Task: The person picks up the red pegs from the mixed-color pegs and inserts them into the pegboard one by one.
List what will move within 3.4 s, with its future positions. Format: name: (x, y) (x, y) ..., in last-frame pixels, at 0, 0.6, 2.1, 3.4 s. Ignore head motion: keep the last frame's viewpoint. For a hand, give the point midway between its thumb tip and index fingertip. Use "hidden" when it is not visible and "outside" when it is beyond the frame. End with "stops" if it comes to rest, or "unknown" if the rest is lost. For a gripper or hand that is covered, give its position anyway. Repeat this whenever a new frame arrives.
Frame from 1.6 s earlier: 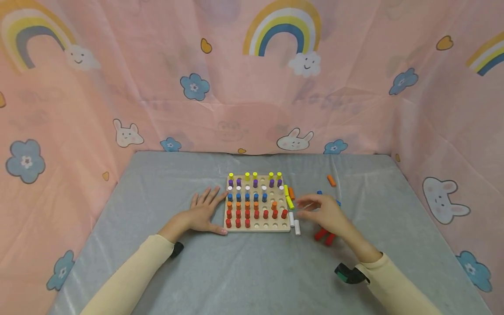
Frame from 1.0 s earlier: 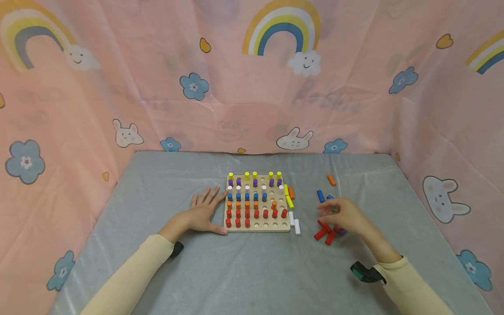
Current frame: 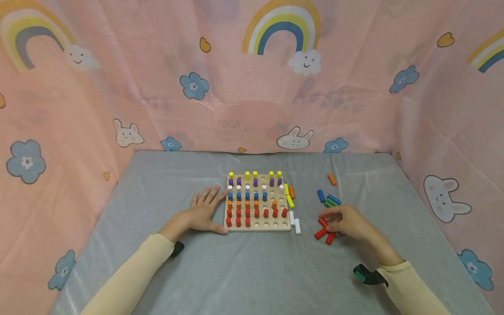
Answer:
red peg: (323, 223) (323, 223) (304, 212) (276, 215)
right hand: (329, 222) (326, 224) (307, 212) (280, 216)

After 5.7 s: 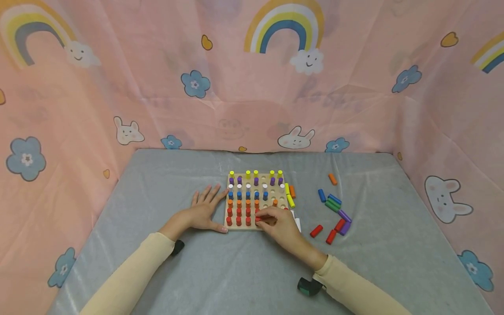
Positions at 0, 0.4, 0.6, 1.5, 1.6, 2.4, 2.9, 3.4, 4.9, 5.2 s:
right hand: (263, 219) (263, 218) (262, 218) (263, 221) (263, 220) (271, 214) (290, 215) (312, 220) (316, 232) (314, 230)

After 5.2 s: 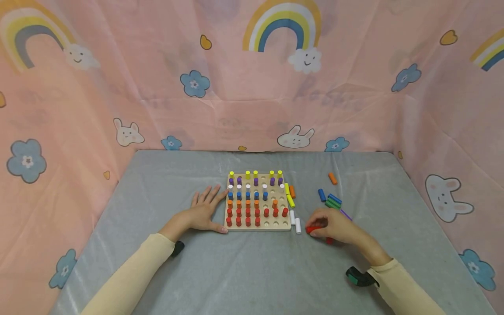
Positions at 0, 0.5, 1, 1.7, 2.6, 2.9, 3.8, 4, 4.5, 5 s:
red peg: (313, 229) (307, 228) (296, 226) (288, 223) (282, 220) (279, 220) (270, 220) stops
right hand: (314, 230) (310, 228) (301, 227) (293, 225) (286, 222) (284, 222) (275, 221) stops

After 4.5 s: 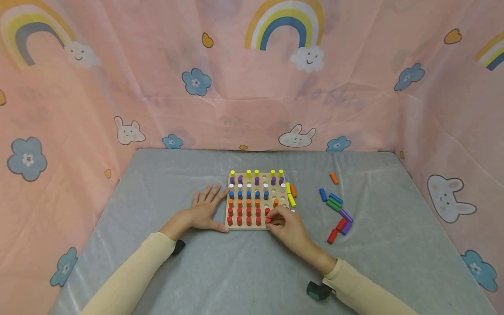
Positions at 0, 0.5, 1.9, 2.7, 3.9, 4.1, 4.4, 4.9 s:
red peg: (332, 236) (332, 236) (332, 236) (332, 236) (325, 229) (324, 229) (325, 229) (322, 227)
right hand: (273, 221) (273, 220) (310, 217) (335, 230) (326, 230) stops

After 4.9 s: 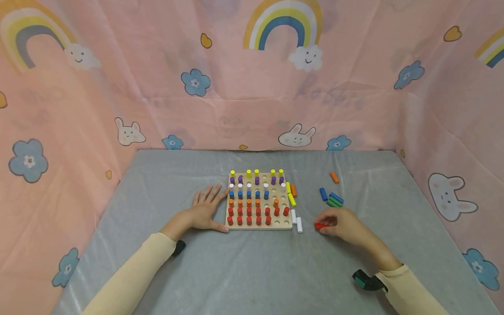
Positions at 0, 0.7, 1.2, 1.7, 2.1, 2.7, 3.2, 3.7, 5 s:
red peg: (320, 227) (309, 223) (297, 219) (288, 215) (285, 215) (281, 217) (280, 219) stops
right hand: (324, 226) (314, 223) (302, 221) (293, 216) (289, 216) (286, 218) (285, 220) (284, 220) (293, 211)

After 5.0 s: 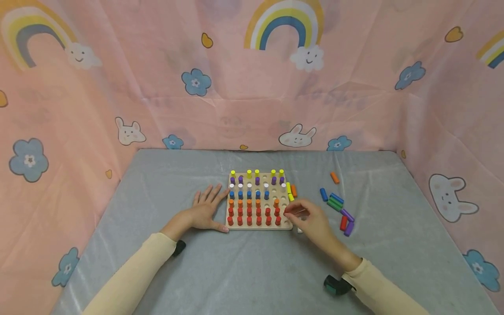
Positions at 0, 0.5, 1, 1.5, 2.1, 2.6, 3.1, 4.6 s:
red peg: (343, 223) (343, 223) (343, 223) (343, 223) (344, 221) (342, 218) (341, 218) (332, 218)
right hand: (293, 211) (313, 207) (335, 211) (346, 217) (345, 218) (344, 218) (344, 217) (337, 217)

